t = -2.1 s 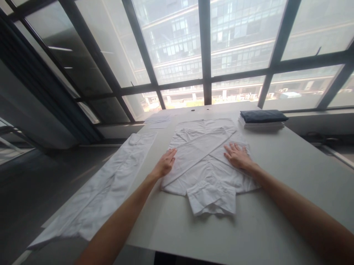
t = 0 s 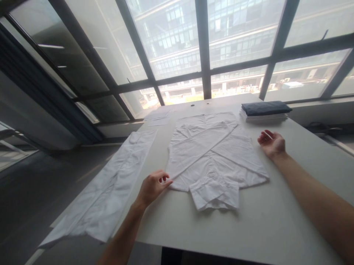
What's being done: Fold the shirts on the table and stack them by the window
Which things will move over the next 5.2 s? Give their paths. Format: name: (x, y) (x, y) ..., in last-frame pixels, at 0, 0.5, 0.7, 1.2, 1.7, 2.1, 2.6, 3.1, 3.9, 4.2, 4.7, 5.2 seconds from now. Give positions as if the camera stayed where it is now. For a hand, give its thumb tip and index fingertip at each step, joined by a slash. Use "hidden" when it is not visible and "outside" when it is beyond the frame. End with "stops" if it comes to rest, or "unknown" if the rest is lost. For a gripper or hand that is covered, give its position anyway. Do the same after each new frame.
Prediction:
left hand: (172, 180)/(169, 180) (166, 181)/(168, 186) (165, 182)/(167, 185) (165, 182)/(166, 186) (158, 176)/(161, 177) (176, 170)/(177, 160) (167, 146)/(168, 143) (169, 146)/(170, 143) (181, 152)/(179, 145) (187, 156)/(183, 148) (170, 150)/(173, 149) (171, 152)/(173, 149)
right hand: (274, 133)/(268, 131) (270, 133)/(267, 131) (270, 133)/(266, 131) (233, 148)/(228, 145) (233, 149)/(228, 145) (232, 149)/(228, 145) (232, 149)/(228, 145) (233, 149)/(228, 145) (233, 149)/(228, 145) (233, 149)/(228, 145) (230, 149)/(226, 145) (166, 201)/(162, 183)

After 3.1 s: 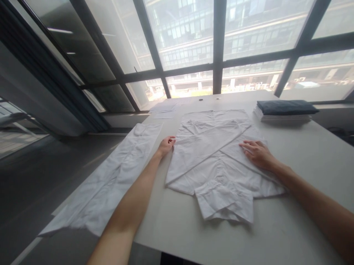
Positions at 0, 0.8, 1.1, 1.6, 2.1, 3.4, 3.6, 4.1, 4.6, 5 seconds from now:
left hand: (175, 140)/(175, 138) (187, 148)/(184, 141) (194, 153)/(189, 144) (175, 146)/(179, 144) (177, 148)/(179, 144) (176, 147)/(179, 143) (172, 144)/(175, 140) (174, 145)/(175, 142) stops
right hand: (245, 150)/(239, 145) (245, 150)/(239, 145) (245, 150)/(239, 145) (243, 149)/(238, 145) (170, 201)/(166, 180) (225, 124)/(213, 126) (219, 124)/(208, 125) (179, 156)/(172, 163) (172, 162)/(170, 153) (169, 165)/(170, 157)

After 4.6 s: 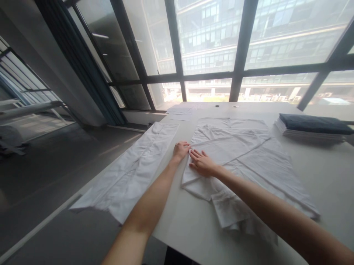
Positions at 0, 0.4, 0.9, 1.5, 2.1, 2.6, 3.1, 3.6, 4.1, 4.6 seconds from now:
white long-sleeved shirt: (235, 158) (235, 157) (234, 158) (235, 155) (235, 155) (238, 155) (240, 153) stops
left hand: (190, 146)/(191, 145) (190, 146)/(191, 145) (190, 144)/(193, 141) (203, 154)/(202, 145) (233, 200)/(243, 182) (219, 211)/(228, 197) (226, 180)/(214, 184) (223, 175)/(225, 167) (237, 212)/(241, 184) (233, 190)/(237, 177)
right hand: (188, 162)/(187, 154) (186, 165)/(186, 158) (188, 165)/(187, 171) (265, 133)/(259, 130) (270, 195)/(264, 195) (277, 219)/(265, 207) (268, 192)/(275, 206) (266, 188)/(264, 192) (250, 210)/(242, 183) (255, 195)/(247, 178)

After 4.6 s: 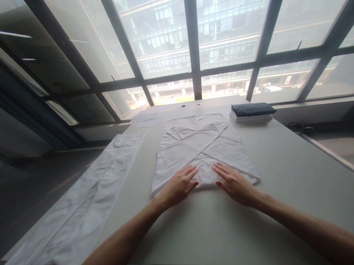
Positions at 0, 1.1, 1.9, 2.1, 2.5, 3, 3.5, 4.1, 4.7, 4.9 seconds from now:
left hand: (199, 184)/(202, 171) (201, 197)/(208, 177) (200, 200)/(209, 182) (200, 199)/(209, 181) unknown
right hand: (217, 183)/(210, 169) (221, 183)/(216, 183) (220, 182)/(213, 180) (218, 183)/(210, 180) (218, 180)/(214, 182) (226, 164)/(215, 177) (233, 159)/(223, 179) (229, 168)/(220, 170) (220, 190)/(207, 180) (218, 193)/(205, 180)

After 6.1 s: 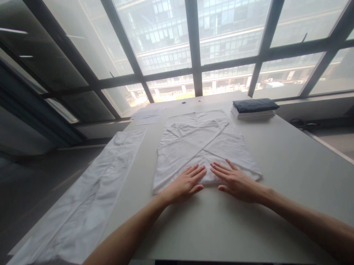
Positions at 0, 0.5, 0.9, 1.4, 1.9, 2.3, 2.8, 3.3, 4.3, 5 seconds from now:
white long-sleeved shirt: (202, 146) (202, 146) (202, 146) (204, 148) (207, 153) (208, 152) (209, 151) (211, 150) (212, 152) (212, 154)
left hand: (204, 188)/(209, 171) (203, 189)/(209, 172) (189, 170)/(191, 153) (171, 162)/(171, 161) (177, 162)/(177, 166) (169, 158)/(171, 156) (173, 159)/(173, 163) (184, 165)/(184, 171) (169, 159)/(168, 154) (171, 162)/(169, 162)
right hand: (219, 188)/(208, 170) (225, 178)/(209, 177) (219, 184)/(211, 181) (218, 183)/(218, 185) (228, 170)/(241, 181) (229, 174)/(237, 179) (235, 166)/(245, 168) (249, 147)/(249, 149) (252, 145)/(250, 145) (250, 146)/(248, 149)

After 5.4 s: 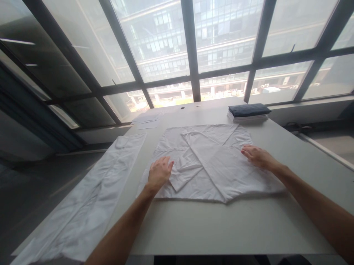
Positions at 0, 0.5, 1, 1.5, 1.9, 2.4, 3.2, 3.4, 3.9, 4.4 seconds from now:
left hand: (172, 163)/(171, 159) (172, 166)/(167, 168) (172, 162)/(172, 157) (174, 163)/(173, 158) (174, 164)/(174, 158) (176, 163)/(178, 157) unknown

